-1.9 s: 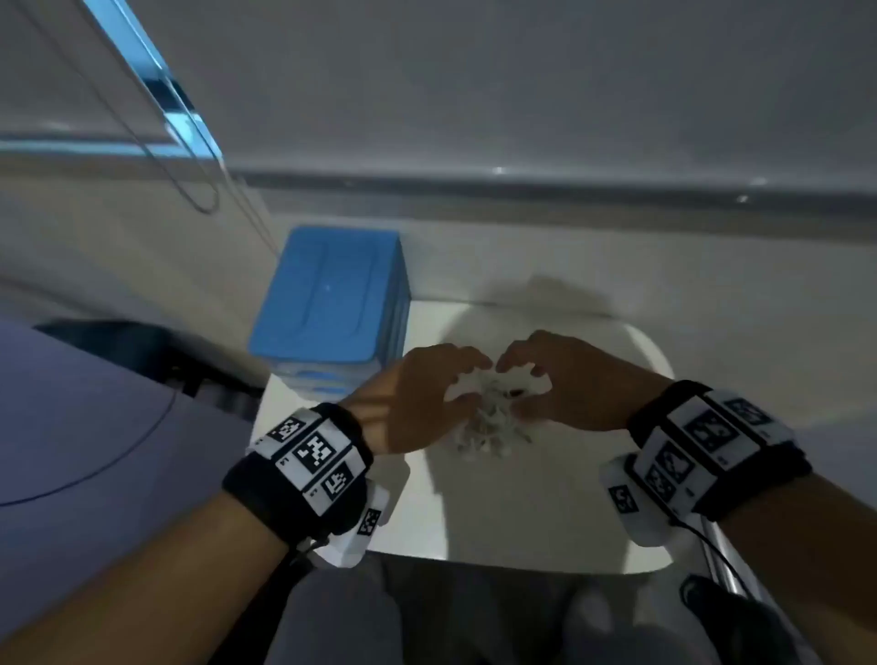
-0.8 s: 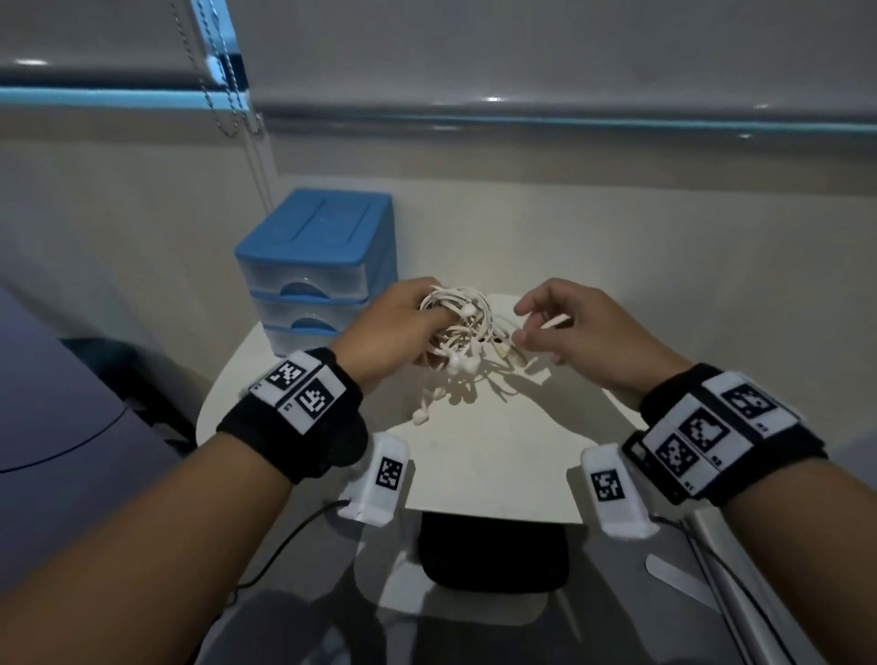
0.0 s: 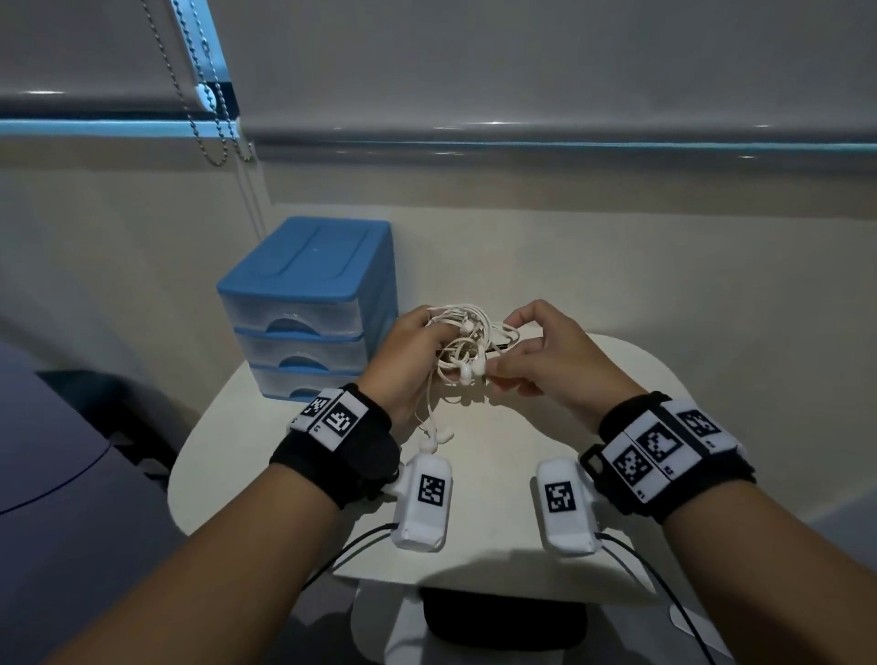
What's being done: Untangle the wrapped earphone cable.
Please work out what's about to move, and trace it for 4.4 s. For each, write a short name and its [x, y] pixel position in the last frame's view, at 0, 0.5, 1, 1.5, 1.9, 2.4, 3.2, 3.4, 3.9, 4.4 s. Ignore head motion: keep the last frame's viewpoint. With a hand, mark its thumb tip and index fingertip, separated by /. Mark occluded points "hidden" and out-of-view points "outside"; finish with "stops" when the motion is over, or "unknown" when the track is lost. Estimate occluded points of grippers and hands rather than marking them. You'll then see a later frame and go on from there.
tangled white earphones: [466, 344] [466, 320] [469, 325] [486, 327] [489, 320] [477, 333] [479, 325] [483, 334] [477, 348] [482, 336]
left hand: [461, 331]/[469, 323] [442, 293]/[474, 305] [458, 308]/[474, 306] [476, 344]/[488, 305] [475, 331]/[484, 298] [472, 314]/[487, 300] [477, 307]/[485, 309] [476, 309]/[482, 319] [481, 320]/[486, 310] [481, 320]/[483, 294]
right hand: [489, 370]/[506, 334] [495, 336]/[499, 303] [508, 324]/[522, 301] [507, 328]/[519, 294] [514, 325]/[528, 290] [527, 313]/[530, 289] [520, 323]/[532, 289] [538, 310]/[549, 282] [509, 336]/[509, 326] [501, 331]/[507, 333]

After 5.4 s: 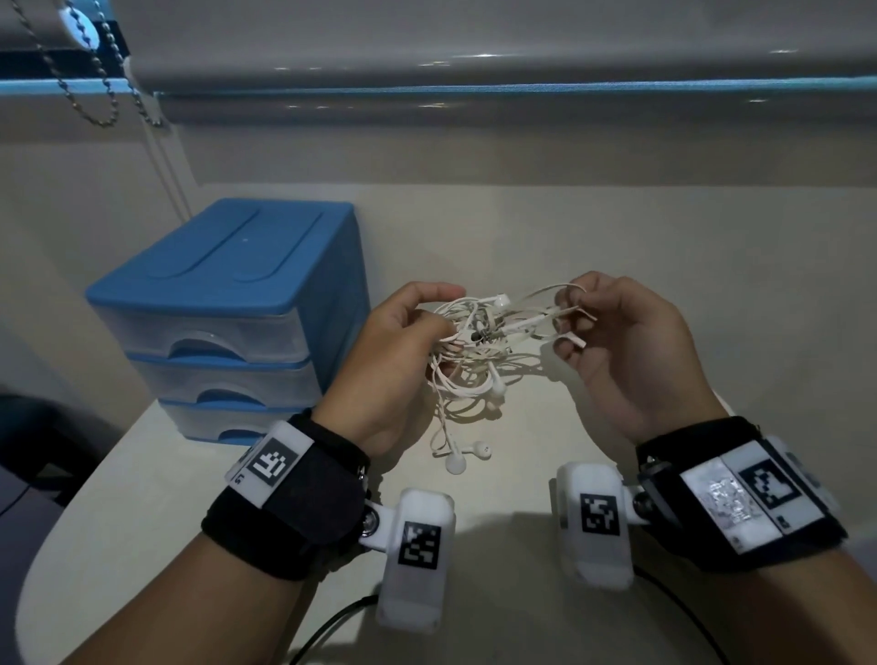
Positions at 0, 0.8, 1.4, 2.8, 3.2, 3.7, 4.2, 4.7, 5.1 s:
tangled white earphones: [474, 350] [460, 352] [461, 349] [474, 342] [470, 343] [473, 351] [482, 355] [486, 353] [487, 364]
left hand: [450, 328]/[469, 299] [440, 318]/[455, 296] [440, 314]/[453, 291] [447, 306]/[462, 277] [443, 299]/[456, 273] [460, 305]/[472, 269] [466, 312]/[477, 262] [475, 303]/[486, 293] [474, 302]/[482, 307]
right hand: [582, 304]/[585, 305] [603, 295]/[610, 289] [613, 295]/[608, 285] [579, 287]/[584, 300] [562, 309]/[574, 290] [471, 357]/[477, 343] [505, 327]/[499, 323] [501, 317]/[504, 332] [516, 315]/[518, 298]

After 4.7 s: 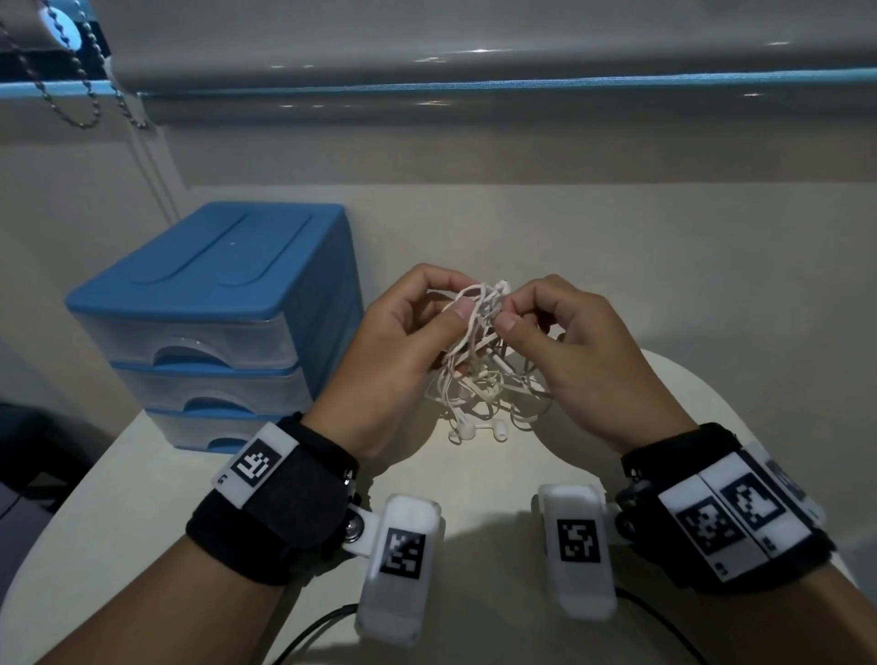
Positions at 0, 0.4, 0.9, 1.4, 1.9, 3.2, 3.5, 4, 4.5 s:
tangled white earphones: [481, 357] [482, 368] [476, 388] [476, 398] [478, 393] [476, 383] stops
left hand: [469, 306]/[481, 295] [468, 304]/[477, 310] [481, 332]/[481, 344] [484, 360]/[486, 351] [469, 359]/[497, 334] [466, 333]/[482, 310] [465, 329]/[482, 306] [467, 331]/[491, 306] [445, 336]/[488, 313]
right hand: [496, 319]/[500, 334] [511, 317]/[513, 300] [490, 353]/[493, 360] [538, 304]/[538, 314] [564, 281]/[549, 270] [495, 336]/[502, 349] [490, 359]/[493, 361] [506, 345]/[514, 346] [570, 287]/[579, 299]

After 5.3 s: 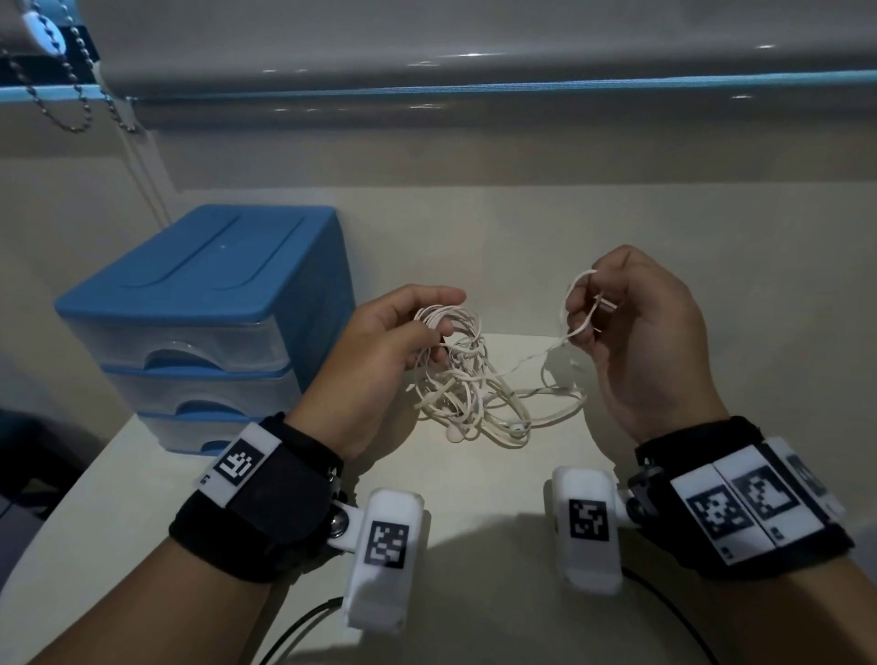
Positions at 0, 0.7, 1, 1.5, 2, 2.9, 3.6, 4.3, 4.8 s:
tangled white earphones: [466, 377] [468, 375] [455, 368] [475, 371] [490, 381] [497, 381] [479, 375] [487, 362] [484, 358]
left hand: [436, 338]/[466, 301] [454, 365]/[466, 291] [448, 348]/[454, 283] [447, 357]/[454, 296] [490, 425]/[496, 327] [464, 372]/[484, 355] [468, 354]/[478, 347] [443, 346]/[466, 334] [432, 352]/[469, 338]
right hand: [594, 288]/[600, 300] [508, 360]/[491, 361] [479, 376]/[499, 398] [517, 330]/[519, 339] [511, 336]/[515, 345] [523, 308]/[526, 285] [476, 350]/[480, 352] [559, 280]/[550, 302] [559, 278]/[552, 305]

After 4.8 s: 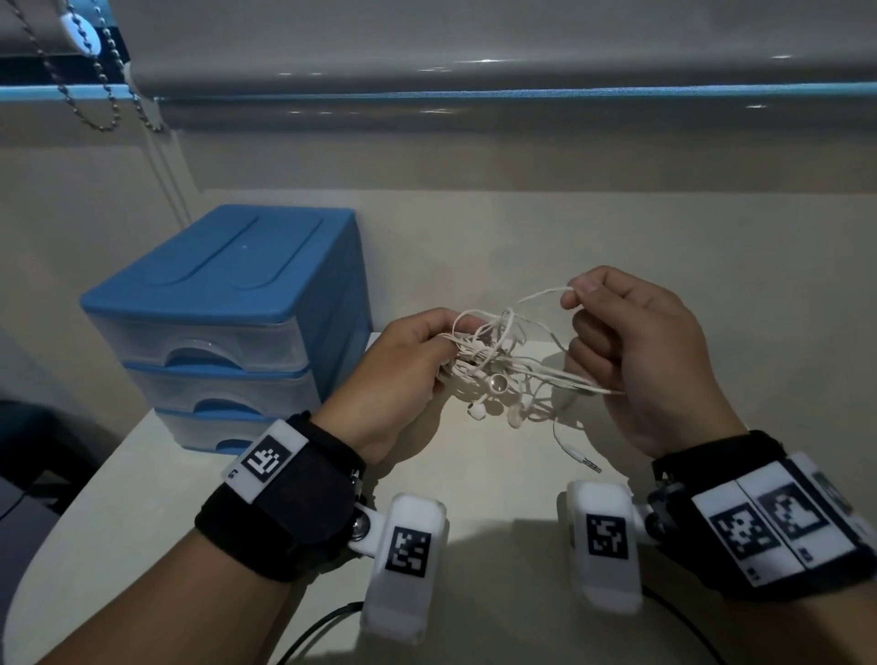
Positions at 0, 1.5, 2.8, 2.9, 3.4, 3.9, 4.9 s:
tangled white earphones: [500, 363] [505, 377] [508, 356] [505, 357] [509, 377] [518, 370] [505, 374]
left hand: [447, 356]/[485, 343] [456, 341]/[471, 340] [456, 338]/[466, 273] [465, 342]/[474, 279] [490, 344]/[491, 296] [483, 344]/[492, 300] [470, 343]/[471, 279]
right hand: [579, 285]/[572, 312] [593, 276]/[581, 278] [542, 329]/[543, 342] [542, 329]/[546, 345] [520, 339]/[517, 339] [531, 328]/[534, 327] [550, 364]/[534, 375]

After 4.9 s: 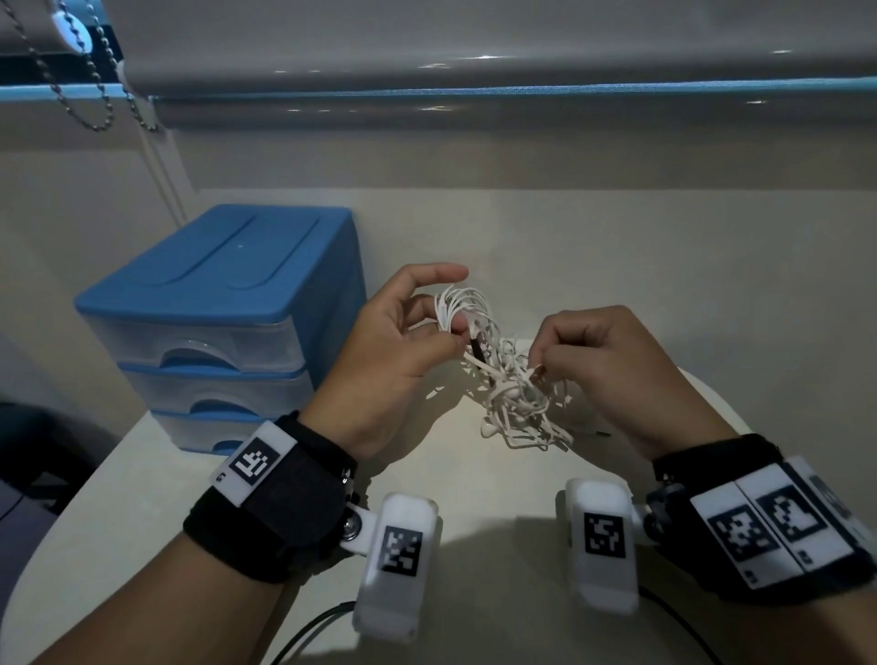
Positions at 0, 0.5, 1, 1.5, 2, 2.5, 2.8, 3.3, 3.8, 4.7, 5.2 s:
tangled white earphones: [503, 373] [474, 385] [464, 383] [478, 375] [500, 376] [485, 389] [484, 393] [484, 393] [497, 391] [490, 393] [513, 385]
left hand: [468, 342]/[468, 278] [439, 347]/[466, 266] [428, 336]/[451, 259] [419, 321]/[460, 269] [480, 311]/[493, 331] [444, 342]/[471, 345] [436, 335]/[461, 326] [441, 326]/[470, 317] [478, 363]/[476, 352] [473, 348]/[487, 341] [514, 385]/[484, 302]
right hand: [548, 363]/[532, 374] [557, 373]/[527, 362] [545, 331]/[517, 377] [512, 352]/[526, 377] [539, 318]/[539, 339] [560, 308]/[538, 331] [557, 370]/[532, 352] [497, 367]/[510, 389] [520, 340]/[515, 357] [480, 382]/[492, 373] [512, 345]/[511, 351]

